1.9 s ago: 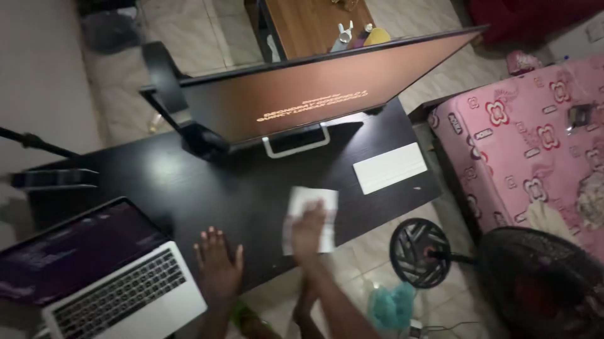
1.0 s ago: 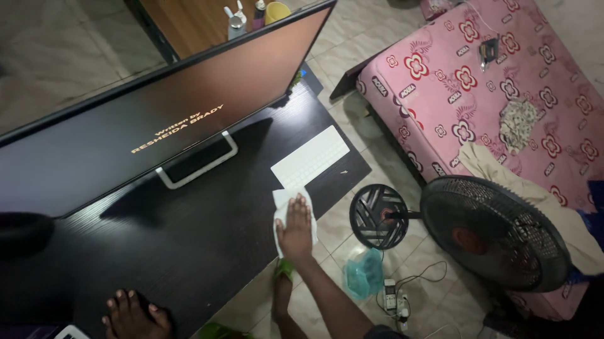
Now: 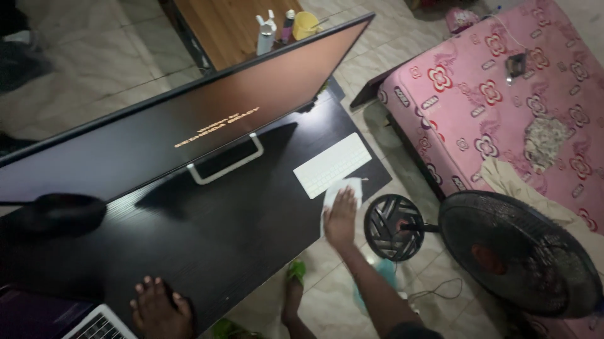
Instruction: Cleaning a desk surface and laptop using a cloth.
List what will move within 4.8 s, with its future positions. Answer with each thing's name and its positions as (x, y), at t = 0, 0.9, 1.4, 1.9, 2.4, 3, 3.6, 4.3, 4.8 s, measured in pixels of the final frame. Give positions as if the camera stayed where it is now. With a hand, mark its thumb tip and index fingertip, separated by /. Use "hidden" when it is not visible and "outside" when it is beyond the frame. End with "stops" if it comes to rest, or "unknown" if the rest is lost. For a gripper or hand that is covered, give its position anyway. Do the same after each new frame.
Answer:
white cleaning cloth: (343, 198) (285, 163) (209, 193) (248, 162) (199, 200) (198, 197) (89, 241) (41, 233) (113, 195)
left hand: (174, 292)/(158, 281) (173, 296)/(156, 281) (173, 296)/(156, 282) (172, 298)/(154, 283) (171, 300)/(154, 285) (175, 304)/(155, 287) (184, 306)/(162, 287) (178, 311)/(160, 293) (172, 316)/(148, 302)
right hand: (327, 207)/(343, 190) (265, 158)/(282, 141) (180, 201)/(193, 174) (224, 156)/(233, 141) (177, 223)/(175, 197) (181, 202)/(177, 191) (74, 268)/(55, 243) (22, 244)/(13, 218) (99, 205)/(94, 179)

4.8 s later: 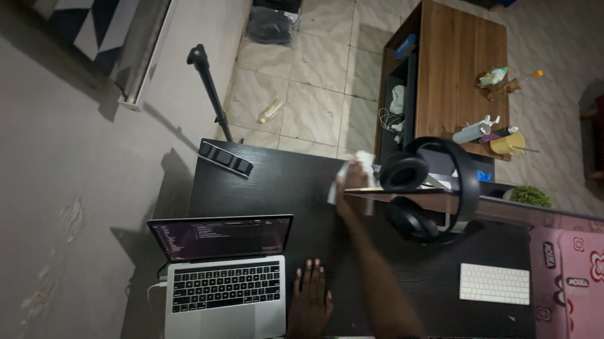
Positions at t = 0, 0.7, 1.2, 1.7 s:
white cleaning cloth: (354, 179) (295, 167) (362, 174) (314, 168)
left hand: (329, 293)/(319, 269) (326, 288)/(316, 263) (308, 306)/(305, 310) outside
right hand: (338, 178)/(353, 161) (276, 170)/(285, 148) (345, 169)/(360, 153) (295, 175)/(302, 154)

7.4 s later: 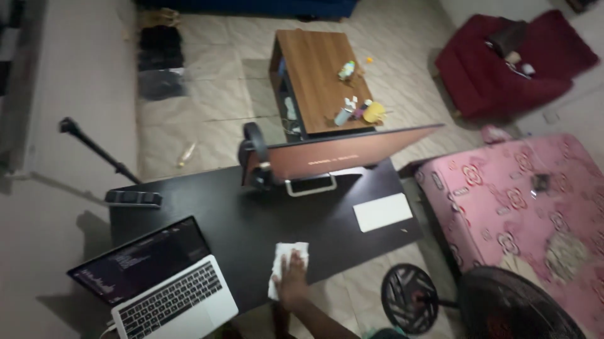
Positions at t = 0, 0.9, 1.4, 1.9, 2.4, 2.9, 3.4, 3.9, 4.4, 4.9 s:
white cleaning cloth: (289, 267) (309, 251) (364, 244) (394, 225) (369, 242) (352, 242) (328, 233) (312, 228) (265, 247) (260, 247)
right hand: (278, 271)/(290, 251) (311, 272)/(307, 249) (356, 257)/(358, 241) (389, 238)/(390, 221) (372, 254)/(366, 239) (349, 259)/(348, 239) (321, 249)/(319, 225) (304, 243)/(304, 222) (268, 252)/(255, 238) (268, 243)/(263, 240)

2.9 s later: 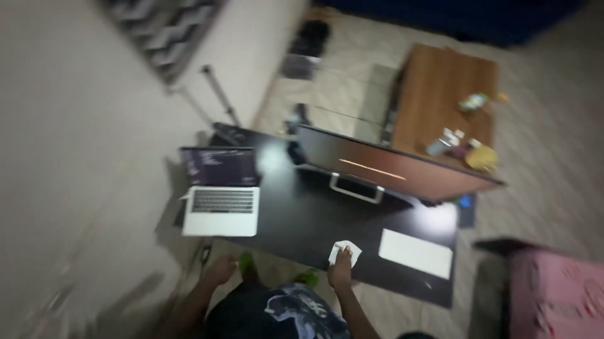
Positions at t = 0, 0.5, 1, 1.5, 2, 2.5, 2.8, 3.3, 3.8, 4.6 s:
white cleaning cloth: (344, 252) (326, 231) (312, 217) (265, 207) (263, 207) (260, 182) (253, 187) (245, 165) (221, 169) (205, 168)
left hand: (239, 264)/(237, 262) (201, 254)/(199, 251) (184, 211)/(174, 203) (168, 228)/(163, 208) (170, 229)/(164, 209) (166, 221)/(163, 200) (163, 212)/(161, 195) (160, 196)/(161, 201) stops
right hand: (333, 265)/(342, 248) (313, 240)/(322, 220) (299, 225)/(308, 208) (264, 212)/(262, 197) (269, 207)/(269, 203) (263, 181)/(267, 177) (249, 195)/(257, 187) (245, 172)/(246, 170) (223, 173)/(223, 176) (205, 168)/(203, 169)

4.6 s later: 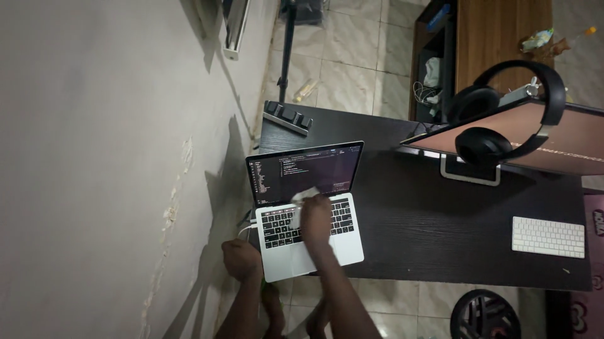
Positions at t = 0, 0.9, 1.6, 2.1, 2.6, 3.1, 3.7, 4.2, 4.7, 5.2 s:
white cleaning cloth: (303, 202) (282, 201) (333, 196) (350, 195) (362, 221) (348, 198) (353, 201) (379, 208) (391, 236) (391, 236)
right hand: (305, 204)/(301, 205) (287, 207)/(285, 205) (336, 199)/(333, 195) (352, 205)/(348, 198) (365, 231)/(362, 225) (354, 209)/(348, 201) (355, 217)/(349, 207) (374, 224)/(371, 218) (347, 222)/(349, 202) (346, 222)/(350, 204)

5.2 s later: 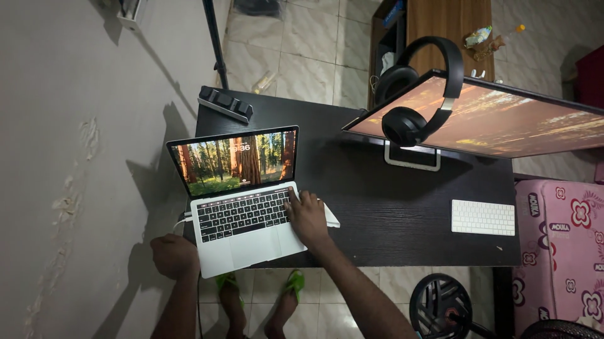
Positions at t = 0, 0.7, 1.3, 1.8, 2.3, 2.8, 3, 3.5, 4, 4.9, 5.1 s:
white cleaning cloth: (329, 217) (313, 211) (300, 221) (292, 234) (288, 225) (276, 238) (250, 250) (192, 256) (241, 272) (380, 226) (330, 245)
left hand: (167, 237)/(167, 242) (167, 240)/(167, 246) (166, 241)/(166, 247) (165, 240)/(166, 246) (164, 239)/(165, 244) (176, 237)/(168, 233) (181, 251)/(171, 236) (187, 251)/(183, 236) (185, 248)/(181, 239) (184, 253)/(174, 261) (178, 243)/(167, 258)
right hand: (286, 206)/(291, 188) (305, 219)/(307, 203) (307, 226)/(304, 222) (294, 242)/(292, 241) (290, 231)/(287, 231) (282, 250)/(283, 240) (262, 253)/(261, 250) (202, 264)/(200, 263) (256, 264)/(251, 261) (350, 230)/(372, 218) (311, 261)/(320, 237)

